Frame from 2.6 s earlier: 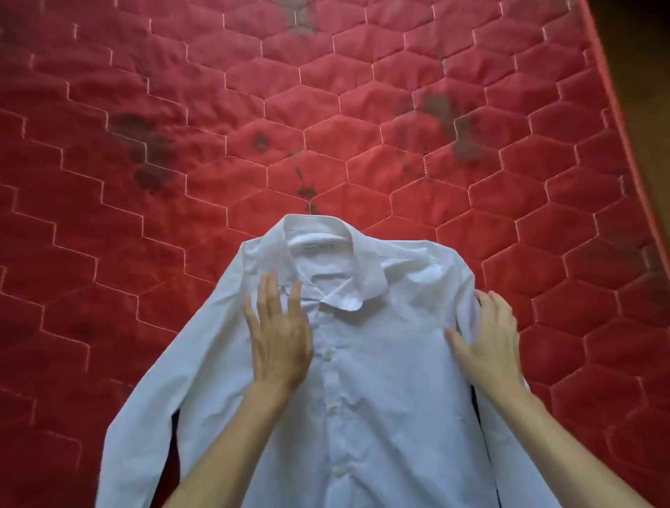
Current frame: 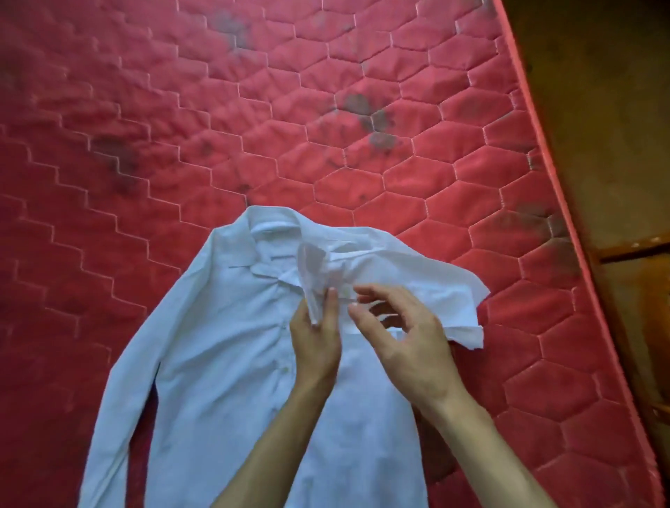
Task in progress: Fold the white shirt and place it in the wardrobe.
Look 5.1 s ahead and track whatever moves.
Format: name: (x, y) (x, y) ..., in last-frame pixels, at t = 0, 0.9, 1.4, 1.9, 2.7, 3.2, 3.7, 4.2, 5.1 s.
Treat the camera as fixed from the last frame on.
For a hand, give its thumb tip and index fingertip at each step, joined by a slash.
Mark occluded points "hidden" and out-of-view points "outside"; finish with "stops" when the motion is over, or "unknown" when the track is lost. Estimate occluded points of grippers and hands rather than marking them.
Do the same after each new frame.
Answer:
white long-sleeved shirt: (288, 372) (286, 364) (203, 385) (197, 376) (282, 367) (290, 370) (288, 375) (292, 386) (255, 410)
left hand: (345, 297)/(338, 286) (131, 444)/(108, 433) (35, 428)/(68, 419) (59, 344)/(65, 339) (220, 344)/(220, 314) (222, 348)/(219, 312) (192, 348)/(168, 325) outside (104, 425)/(123, 398)
right hand: (352, 307)/(352, 290) (204, 397)/(199, 388) outside/(33, 493) (200, 353)/(187, 349) (435, 318)/(409, 311) (433, 344)/(411, 329) (427, 326)/(425, 350) outside (422, 420)/(414, 408)

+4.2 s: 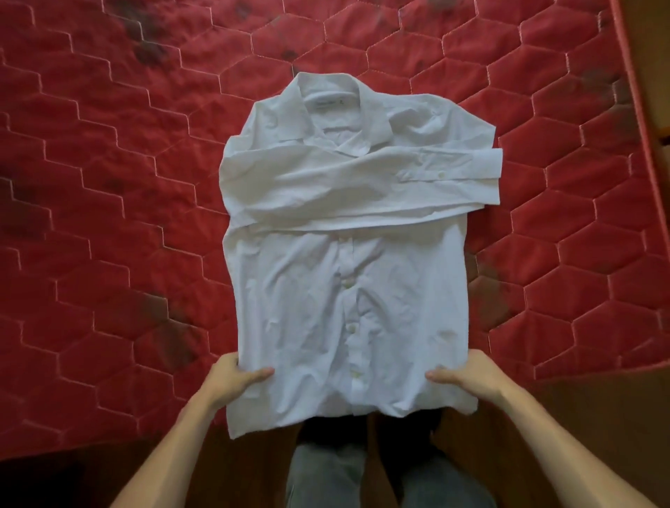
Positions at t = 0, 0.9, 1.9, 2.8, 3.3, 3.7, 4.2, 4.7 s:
white long-sleeved shirt: (351, 257) (351, 233) (348, 188) (292, 183) (285, 208) (301, 236) (292, 193) (305, 194)
left hand: (275, 372)/(265, 362) (195, 260)/(205, 243) (247, 227)/(227, 232) (244, 242)/(251, 252) (251, 254)/(256, 264) (248, 277)/(249, 273) (277, 184)/(248, 152) (328, 199)/(323, 163)
right hand: (427, 379)/(434, 364) (518, 233)/(508, 226) (478, 248)/(479, 265) (237, 233)/(244, 179) (328, 256)/(342, 261) (356, 259)/(367, 229) (324, 191)/(346, 194) (318, 191)/(322, 155)

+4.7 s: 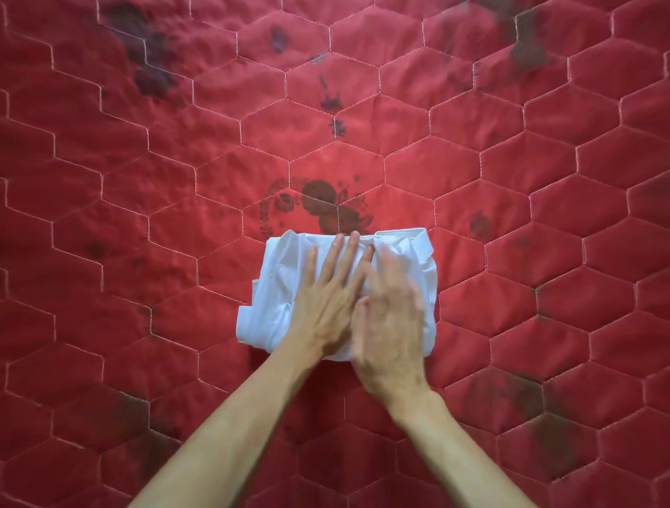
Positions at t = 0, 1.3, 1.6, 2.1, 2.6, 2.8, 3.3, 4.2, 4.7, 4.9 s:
white long-sleeved shirt: (340, 296) (476, 378) hidden hidden hidden hidden hidden hidden hidden hidden
left hand: (365, 294)/(363, 249) outside/(355, 330) unknown
right hand: (362, 306)/(370, 259) (453, 382)/(459, 406) unknown

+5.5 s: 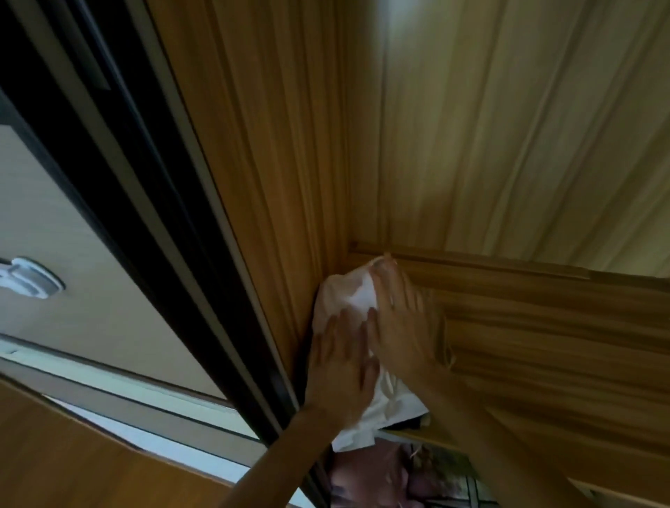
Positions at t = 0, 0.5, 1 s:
white long-sleeved shirt: (364, 351) (369, 345) (367, 335)
left hand: (372, 354)/(362, 324) (398, 416)/(359, 360) (379, 414)/(355, 360)
right hand: (373, 306)/(379, 267) (354, 311)/(357, 287) (367, 340)/(371, 318)

